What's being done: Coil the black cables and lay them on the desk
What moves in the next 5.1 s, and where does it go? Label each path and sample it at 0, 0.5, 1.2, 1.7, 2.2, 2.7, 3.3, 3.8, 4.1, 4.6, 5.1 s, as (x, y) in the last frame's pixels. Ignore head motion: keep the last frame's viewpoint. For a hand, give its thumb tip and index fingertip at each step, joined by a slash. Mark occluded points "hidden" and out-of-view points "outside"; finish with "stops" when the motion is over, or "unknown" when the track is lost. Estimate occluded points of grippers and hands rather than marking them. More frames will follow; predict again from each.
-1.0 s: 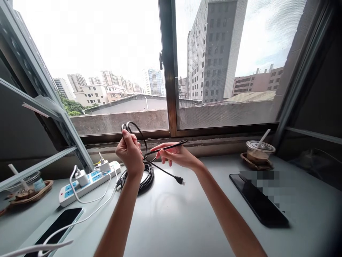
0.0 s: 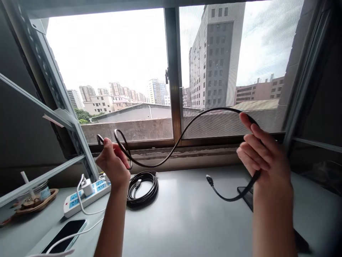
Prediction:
black HDMI cable: (177, 141) (173, 151) (183, 154) (180, 157) (186, 160) (191, 160) (186, 161) (183, 157) (185, 147) (182, 152) (183, 160)
left hand: (107, 138)/(123, 152) (135, 146)/(138, 176) (183, 169)/(186, 182) (181, 170)/(186, 178) (193, 171)/(189, 173) (174, 151)/(176, 154) (174, 152)/(175, 167) (196, 170)/(210, 186) (181, 156)/(184, 158) (168, 152)/(169, 147) (172, 153)/(173, 152)
right hand: (250, 126)/(240, 117) (205, 136)/(194, 130) (174, 154)/(175, 145) (168, 161)/(170, 145) (182, 147)/(179, 140) (198, 144)/(191, 134) (192, 140)/(184, 140) (190, 147)/(183, 151) (198, 136)/(197, 134) (187, 141)/(191, 127) (192, 138)/(186, 130)

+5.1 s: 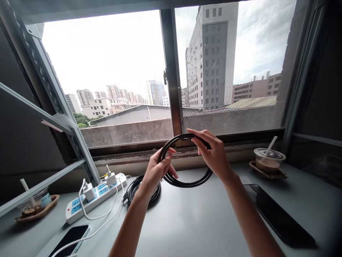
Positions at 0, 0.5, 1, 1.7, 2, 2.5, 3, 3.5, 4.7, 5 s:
black HDMI cable: (186, 160) (187, 169) (184, 165) (176, 166) (180, 168) (184, 164) (180, 165) (179, 166) (182, 166) (184, 175)
left hand: (174, 154)/(175, 153) (169, 147)/(180, 154) (175, 148)/(173, 143) (175, 152)/(173, 146) (168, 149)/(169, 152) (161, 143)/(159, 162) (159, 144)/(159, 159) (166, 146)/(160, 160) (182, 162)/(174, 160) (175, 176)/(173, 174)
right hand: (194, 138)/(187, 130) (189, 142)/(181, 138) (187, 141)/(188, 141) (183, 142)/(193, 155) (185, 145)/(196, 161) (193, 137)/(185, 139) (184, 146)/(181, 140) (186, 144)/(185, 140) (186, 148)/(186, 150) (189, 163)/(191, 166)

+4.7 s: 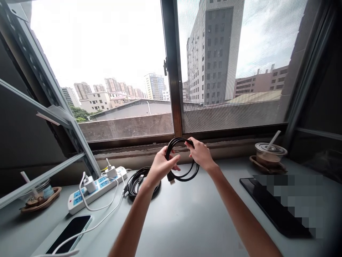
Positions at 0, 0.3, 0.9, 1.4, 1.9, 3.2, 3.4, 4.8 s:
black HDMI cable: (182, 159) (184, 168) (185, 175) (185, 176) stops
left hand: (182, 155)/(175, 154) (174, 170)/(173, 167) (175, 176)/(173, 172) (177, 174)/(173, 170) (176, 170)/(172, 164) (189, 185)/(180, 171) (175, 168)/(171, 164) (142, 151)/(141, 157)
right hand: (186, 142)/(186, 144) (189, 157)/(190, 159) (191, 167)/(193, 166) (191, 167)/(193, 164) (191, 159)/(192, 157) (191, 157)/(190, 156) (193, 154)/(192, 152) (192, 154)/(192, 156)

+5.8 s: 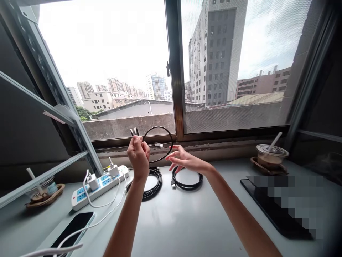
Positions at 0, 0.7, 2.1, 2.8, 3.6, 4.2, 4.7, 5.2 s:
black HDMI cable: (155, 144) (159, 147) (176, 141) (172, 153) (183, 154) (199, 162) (189, 163) (184, 149)
left hand: (137, 133)/(143, 144) (126, 136)/(134, 146) (116, 131)/(132, 143) (155, 144)/(159, 174) (200, 172)/(192, 183) (180, 148)/(173, 130) (165, 142)/(157, 163) (165, 144)/(157, 164)
right hand: (169, 158)/(168, 149) (193, 130)/(191, 135) (255, 118)/(228, 106) (198, 135)/(192, 125) (187, 147)/(187, 128) (201, 139)/(190, 130) (191, 143)/(188, 131) (194, 135)/(195, 124)

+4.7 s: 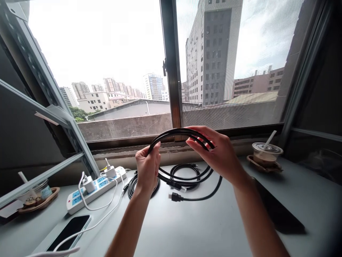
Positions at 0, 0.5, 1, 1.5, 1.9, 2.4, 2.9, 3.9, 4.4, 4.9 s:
black HDMI cable: (185, 163) (180, 149) (195, 156) (193, 155) (195, 151) (196, 149) (197, 156) (187, 161) stops
left hand: (162, 143)/(154, 163) (161, 145)/(153, 165) (185, 155)/(186, 160) (183, 155)/(188, 163) (183, 156)/(188, 161) (179, 158)/(185, 158) (187, 163)/(194, 190) (172, 143)/(163, 161) (163, 137)/(168, 155) (164, 138)/(166, 156)
right hand: (187, 142)/(185, 131) (190, 135)/(192, 124) (200, 138)/(194, 124) (201, 143)/(196, 127) (212, 139)/(206, 127) (208, 138)/(201, 131) (207, 141)/(200, 126) (189, 141)/(194, 120) (193, 136)/(188, 127) (194, 136)/(189, 130)

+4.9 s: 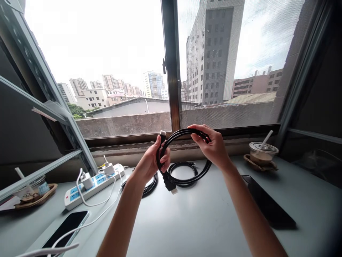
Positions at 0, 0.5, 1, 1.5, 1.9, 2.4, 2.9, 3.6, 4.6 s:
black HDMI cable: (184, 158) (183, 154) (179, 166) (181, 166) (185, 170) (186, 161) (185, 154) (182, 168) (182, 171)
left hand: (162, 135)/(164, 153) (156, 133)/(162, 145) (173, 144)/(176, 160) (179, 148)/(176, 149) (188, 158)/(180, 147) (181, 153)/(177, 149) (176, 146)/(171, 153) unknown
right hand: (192, 134)/(187, 128) (194, 133)/(191, 132) (186, 142)/(182, 140) (181, 140)/(178, 138) (176, 149)/(172, 148) (180, 145)/(180, 140) (183, 139)/(185, 135) (183, 153)/(184, 151) (182, 159)/(182, 157)

